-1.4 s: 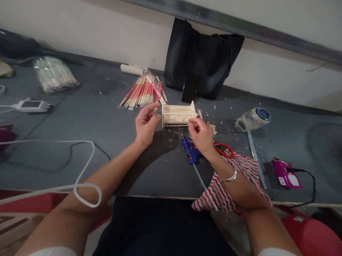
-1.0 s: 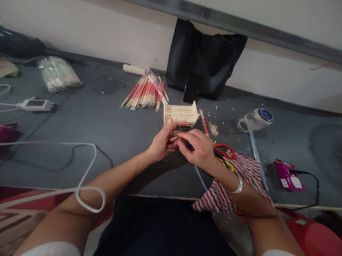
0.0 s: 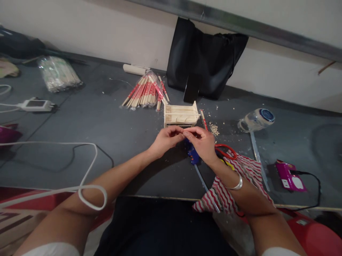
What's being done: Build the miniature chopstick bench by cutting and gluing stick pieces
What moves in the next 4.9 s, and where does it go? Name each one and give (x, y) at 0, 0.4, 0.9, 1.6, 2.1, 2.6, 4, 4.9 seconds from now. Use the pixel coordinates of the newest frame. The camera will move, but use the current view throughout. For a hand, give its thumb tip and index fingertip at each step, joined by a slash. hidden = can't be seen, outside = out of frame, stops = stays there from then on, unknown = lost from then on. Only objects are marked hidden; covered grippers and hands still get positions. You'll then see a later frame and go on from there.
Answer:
blue hot glue gun: (193, 155) (193, 155) (194, 153) (210, 138) (212, 141) (212, 141) (210, 135) (204, 131)
left hand: (187, 136)/(184, 135) (189, 139)/(184, 137) (185, 135)/(181, 135) (181, 127)/(178, 130) (184, 130)/(183, 134) (185, 131)/(183, 134) (181, 126)/(180, 130) (182, 127)/(180, 130)
right hand: (184, 131)/(182, 133) (188, 140)/(185, 133) (202, 156)/(190, 143) (206, 139)/(202, 146) (206, 145)/(204, 151) (204, 145)/(204, 150) (198, 136)/(209, 143) (194, 130)/(205, 141)

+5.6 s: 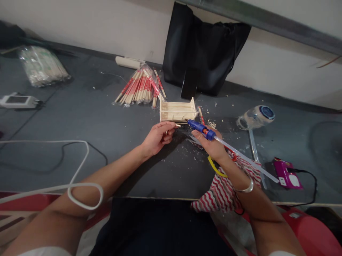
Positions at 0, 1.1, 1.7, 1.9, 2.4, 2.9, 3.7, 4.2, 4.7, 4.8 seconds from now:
blue hot glue gun: (201, 129) (201, 130) (198, 146) (191, 155) (188, 158) stops
short wooden stick piece: (177, 126) (177, 126) (176, 124) (174, 123) (181, 130) (182, 124) (187, 118) stops
left hand: (178, 125)/(176, 129) (178, 125)/(177, 129) (175, 124)/(175, 126) (176, 123)/(173, 126) (179, 129)/(179, 132) (179, 128)/(179, 131) (178, 129)/(176, 136) stops
right hand: (190, 130)/(203, 139) (191, 130)/(203, 140) (190, 148)/(198, 146) (198, 157)/(191, 152) (184, 135)/(182, 132) (185, 125)/(183, 126) (186, 117)/(186, 118) stops

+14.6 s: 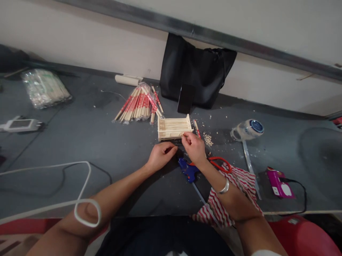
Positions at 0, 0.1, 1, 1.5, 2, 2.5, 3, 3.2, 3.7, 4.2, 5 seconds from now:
right hand: (182, 136)/(179, 137) (182, 136)/(179, 137) (182, 136)/(180, 137) (182, 136)/(180, 137) (182, 135)/(180, 137) (182, 136)/(180, 137) (182, 136)/(180, 138) (182, 136)/(180, 136) (189, 137)/(188, 137) (197, 135)/(196, 144) (173, 152)/(177, 155)

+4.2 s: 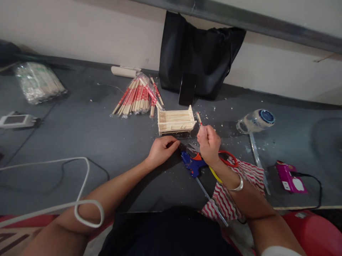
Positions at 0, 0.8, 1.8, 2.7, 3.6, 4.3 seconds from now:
left hand: (178, 141)/(178, 147) (175, 138)/(176, 142) (174, 141)/(170, 147) (180, 156)/(186, 130) (185, 145)/(180, 144) (183, 145)/(179, 148)
right hand: (201, 127)/(200, 137) (175, 146)/(180, 149) (205, 129)/(207, 133) (181, 152)/(176, 151) (187, 139)/(185, 142) (185, 141)/(182, 143)

